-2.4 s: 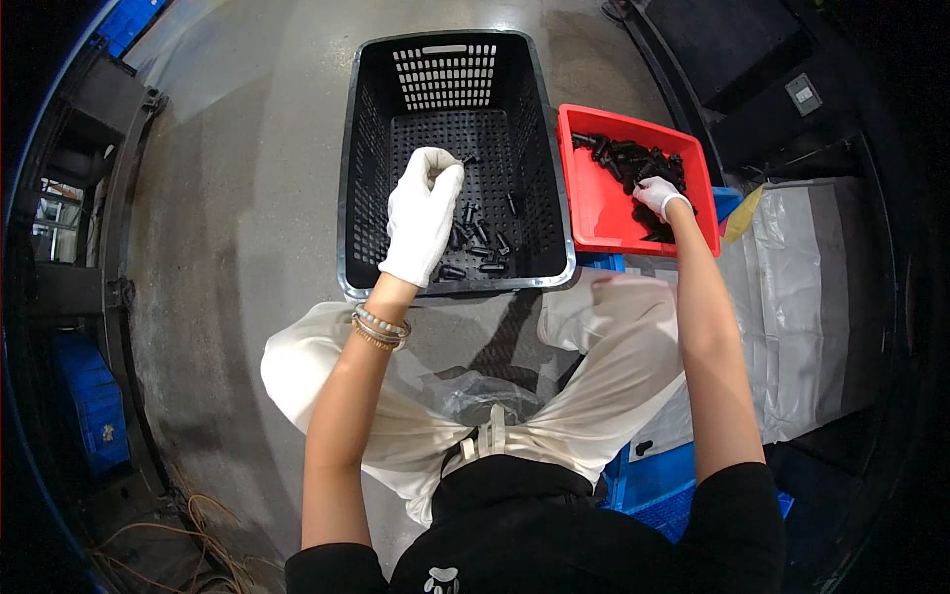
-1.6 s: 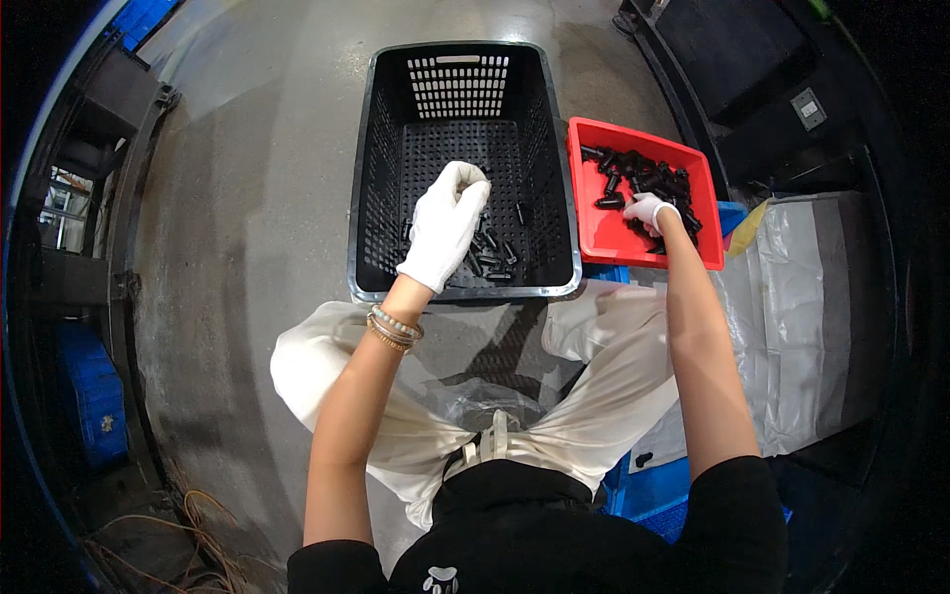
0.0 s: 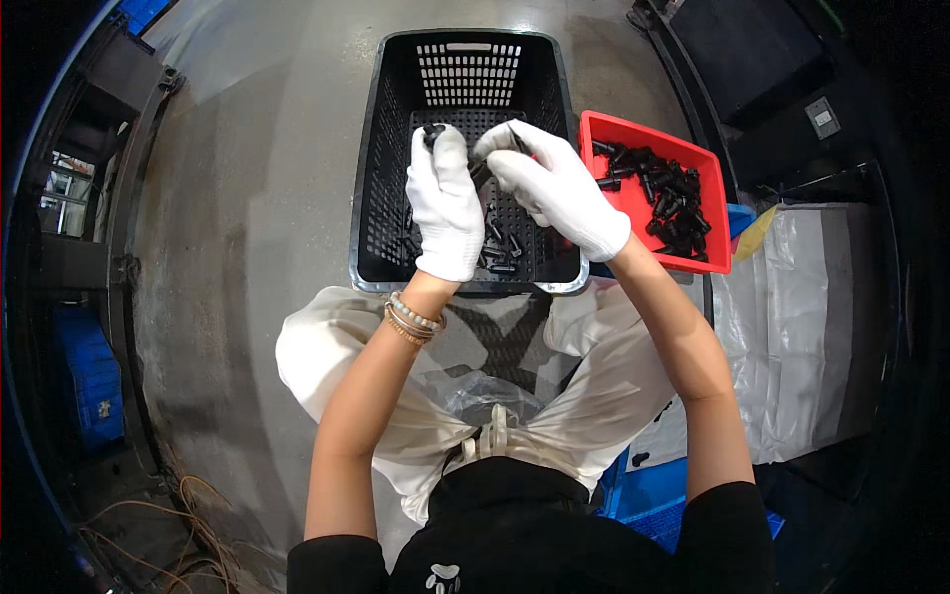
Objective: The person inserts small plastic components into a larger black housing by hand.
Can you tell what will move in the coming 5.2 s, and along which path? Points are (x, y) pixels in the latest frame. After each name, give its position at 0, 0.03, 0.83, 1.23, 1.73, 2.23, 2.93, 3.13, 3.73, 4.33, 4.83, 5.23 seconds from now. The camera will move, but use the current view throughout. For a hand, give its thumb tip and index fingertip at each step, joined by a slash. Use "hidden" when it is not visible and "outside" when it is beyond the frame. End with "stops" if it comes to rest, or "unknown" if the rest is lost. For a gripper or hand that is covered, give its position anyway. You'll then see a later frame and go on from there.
thin red and black trimming knife: (520, 144) (520, 144) hidden hidden hidden hidden hidden hidden (581, 175) hidden hidden hidden
black plastic pipe fitting: (439, 144) (438, 144) (418, 145) (416, 146) (418, 148) (422, 148) hidden hidden hidden hidden hidden hidden
black plastic pipe fitting: (609, 184) (609, 184) (609, 184) (609, 184) (609, 184) (609, 184) (606, 195) (619, 160) (525, 164) hidden hidden hidden
left hand: (450, 135)/(446, 139) (444, 136)/(441, 139) (426, 136)/(418, 134) (429, 148)/(394, 130) (434, 153)/(403, 135) (427, 141)/(405, 132) (491, 172)/(469, 153) (496, 172)/(482, 157) (534, 178)/(527, 162) (472, 162)/(474, 157) (480, 178)/(480, 169) (512, 182)/(509, 173)
right hand: (493, 160)/(487, 161) (495, 157)/(486, 159) (481, 190)/(473, 161) (486, 194)/(474, 169) (490, 185)/(475, 171) (492, 180)/(478, 171) (610, 214)/(603, 208) (619, 162)/(616, 157) (535, 150)/(527, 164) (623, 155)/(615, 145) (636, 201)/(630, 186) (613, 127)/(619, 129)

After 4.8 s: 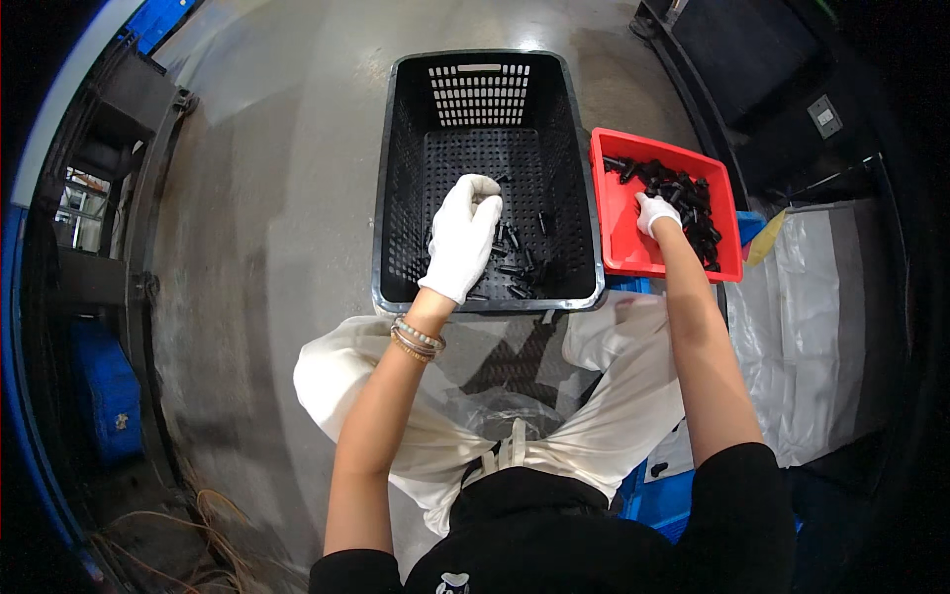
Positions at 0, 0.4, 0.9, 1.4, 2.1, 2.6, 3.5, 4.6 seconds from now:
thin red and black trimming knife: hidden hidden (577, 237) (558, 189) hidden hidden hidden hidden
black plastic pipe fitting: hidden (618, 151) (531, 175) (511, 206) (472, 172) (472, 174) hidden hidden
left hand: (492, 201)/(492, 192) (523, 204)/(520, 195) (521, 189)/(510, 152) (492, 170)/(519, 202) (465, 166)/(482, 165) (466, 166)/(481, 168) (495, 204)/(487, 190) (518, 210)/(512, 203)
right hand: (644, 214)/(638, 199) (618, 143)/(624, 144) (535, 153)/(541, 178) (515, 193)/(514, 195) (509, 204)/(499, 181) (514, 196)/(509, 182) (611, 197)/(596, 173) (622, 144)/(626, 142)

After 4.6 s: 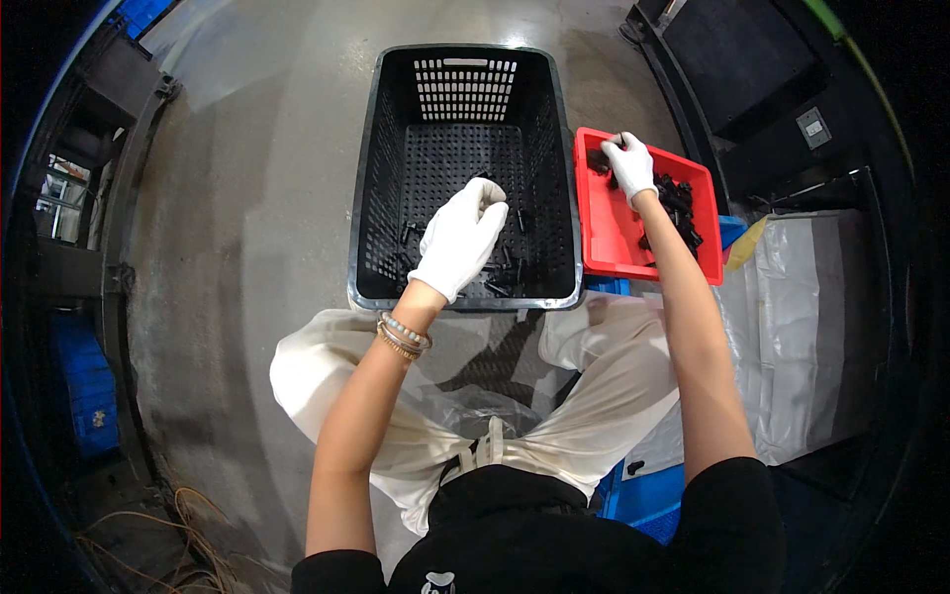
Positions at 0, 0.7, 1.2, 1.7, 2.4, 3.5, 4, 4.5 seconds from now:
red plastic tray: (649, 206) (649, 206) (649, 206) (649, 228) (649, 238) stops
thin red and black trimming knife: hidden (553, 162) hidden hidden hidden (572, 191) (562, 182) (566, 183)
black plastic pipe fitting: (600, 159) (514, 182) hidden hidden hidden hidden hidden hidden
black plastic pipe fitting: hidden hidden hidden (607, 180) (604, 197) (525, 188) (534, 206) (546, 212)
left hand: (499, 208)/(492, 200) (507, 185)/(508, 174) (466, 176)/(457, 161) (509, 209)/(511, 195) (523, 211)/(526, 199) (516, 188)/(514, 173) (499, 181)/(512, 192) (515, 193)/(526, 202)
right hand: (605, 145)/(609, 143) (522, 173)/(515, 170) (593, 177)/(590, 164) (665, 293)/(645, 280) (597, 209)/(592, 198) (527, 174)/(522, 168) (526, 198)/(517, 191) (534, 196)/(523, 195)

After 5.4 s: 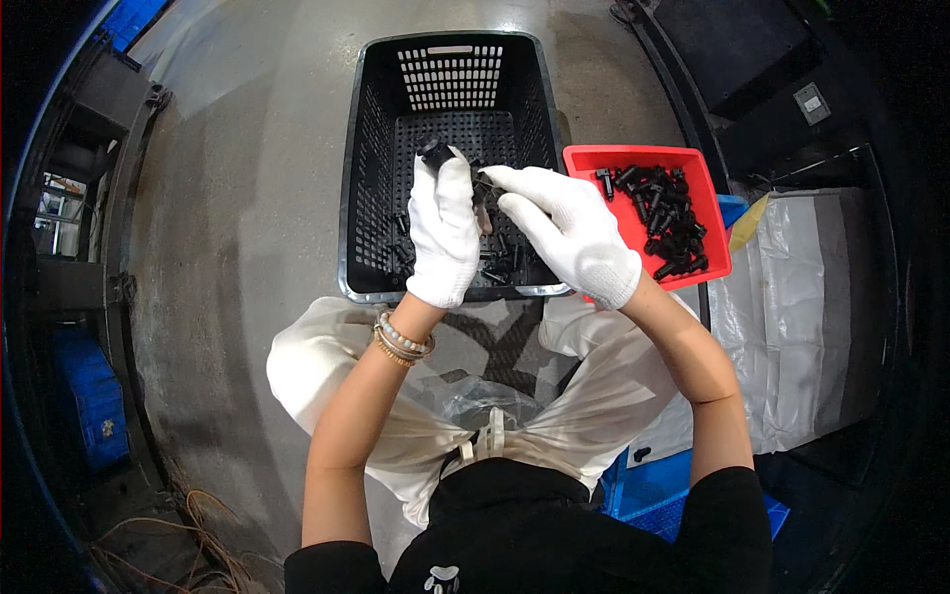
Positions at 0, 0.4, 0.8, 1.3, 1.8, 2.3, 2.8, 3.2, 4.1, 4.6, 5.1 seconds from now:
black plastic pipe fitting: (451, 168) (452, 169) (459, 167) (451, 182) (428, 205) hidden hidden hidden hidden hidden hidden
black plastic pipe fitting: (606, 183) (606, 183) (607, 184) (608, 184) (614, 192) (571, 142) (534, 189) hidden hidden hidden hidden
black plastic pipe fitting: hidden hidden hidden hidden hidden hidden hidden hidden (596, 197) (590, 176) (598, 196)
left hand: (455, 160)/(468, 168) (450, 160)/(462, 165) (457, 161)/(468, 176) (496, 186)/(476, 198) (498, 197)/(486, 200) (480, 188)/(459, 169) (514, 190)/(520, 191) (468, 185)/(465, 167) (484, 199)/(487, 188) (504, 207)/(506, 199) (509, 224)/(507, 216)
right hand: (507, 205)/(494, 176) (507, 203)/(486, 183) (526, 164)/(510, 159) (607, 168)/(607, 173) (611, 206)/(610, 191) (581, 134)/(575, 130) (543, 182)/(529, 179) (618, 140)/(608, 131) (596, 200)/(606, 183) (595, 186)/(587, 169) (605, 205)/(607, 188)

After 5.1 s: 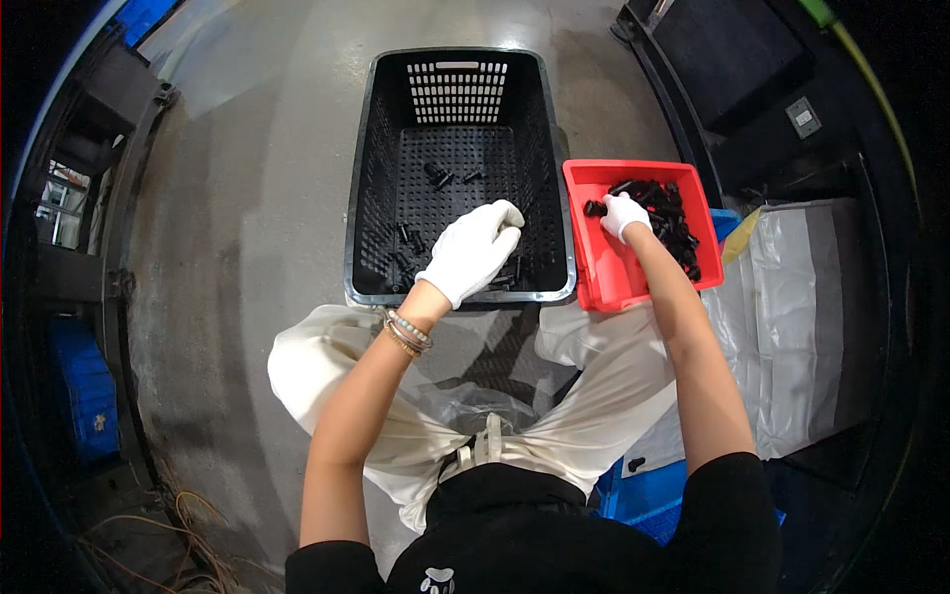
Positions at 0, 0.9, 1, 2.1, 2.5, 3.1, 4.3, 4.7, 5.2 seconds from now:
thin red and black trimming knife: hidden (570, 176) (571, 177) hidden hidden hidden hidden hidden (584, 244)
black plastic pipe fitting: (597, 209) (529, 182) (523, 183) (482, 180) (468, 170) (470, 175) hidden hidden hidden
black plastic pipe fitting: hidden hidden hidden hidden hidden hidden hidden (636, 176) (535, 190)
left hand: (513, 230)/(511, 223) (522, 200)/(508, 168) (522, 197)/(507, 165) (471, 164)/(493, 186) (469, 169)/(470, 166) (470, 173)/(464, 163) (488, 200)/(470, 177) (508, 208)/(499, 187) (526, 212)/(514, 172)
right hand: (604, 219)/(605, 202) (538, 173)/(535, 180) (534, 175)/(532, 182) (538, 180)/(513, 195) (519, 205)/(507, 189) (517, 206)/(500, 196) (630, 222)/(627, 222) (637, 172)/(645, 171) (539, 167)/(552, 191)

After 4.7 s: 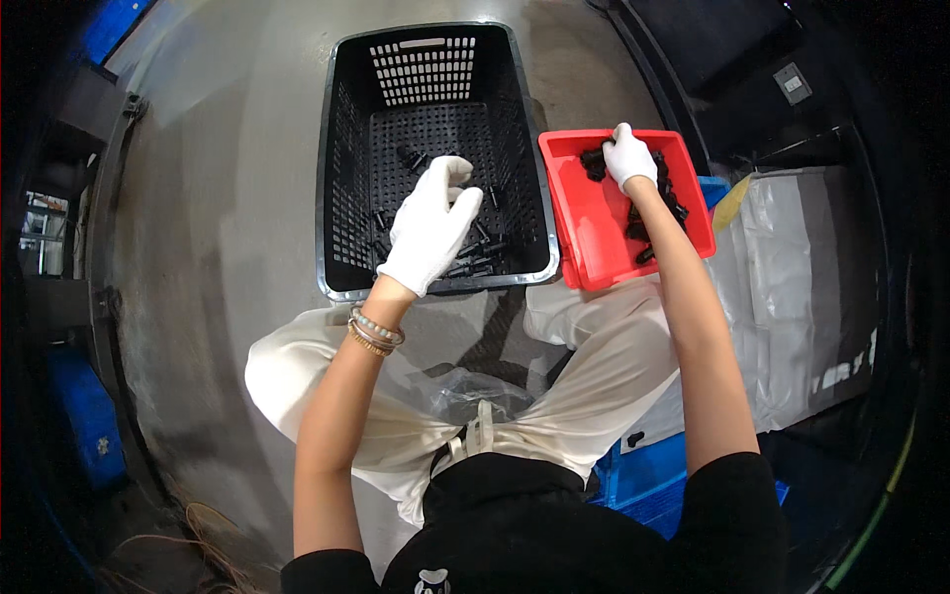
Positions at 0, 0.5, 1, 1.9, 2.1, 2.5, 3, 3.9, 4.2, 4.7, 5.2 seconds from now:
black plastic pipe fitting: (610, 146) (500, 169) (494, 188) (471, 176) (474, 176) hidden hidden hidden hidden hidden hidden
black plastic pipe fitting: hidden hidden hidden hidden hidden hidden (593, 203) (541, 153) (496, 167) (475, 208) hidden
left hand: (472, 191)/(461, 170) (491, 194)/(475, 152) (477, 188)/(472, 167) (462, 174)/(485, 179) (462, 175)/(485, 182) (442, 160)/(454, 157) (448, 166)/(453, 160) (486, 195)/(479, 180) (494, 188)/(486, 169) (458, 179)/(458, 166) (475, 185)/(477, 174)
right hand: (610, 141)/(619, 139) (502, 144)/(518, 168) (485, 164)/(493, 180) (479, 188)/(485, 189) (490, 187)/(480, 182) (631, 173)/(632, 175) (604, 222)/(593, 207) (539, 156)/(537, 153) (499, 175)/(494, 168) (550, 146)/(544, 138) (650, 248)/(641, 237)

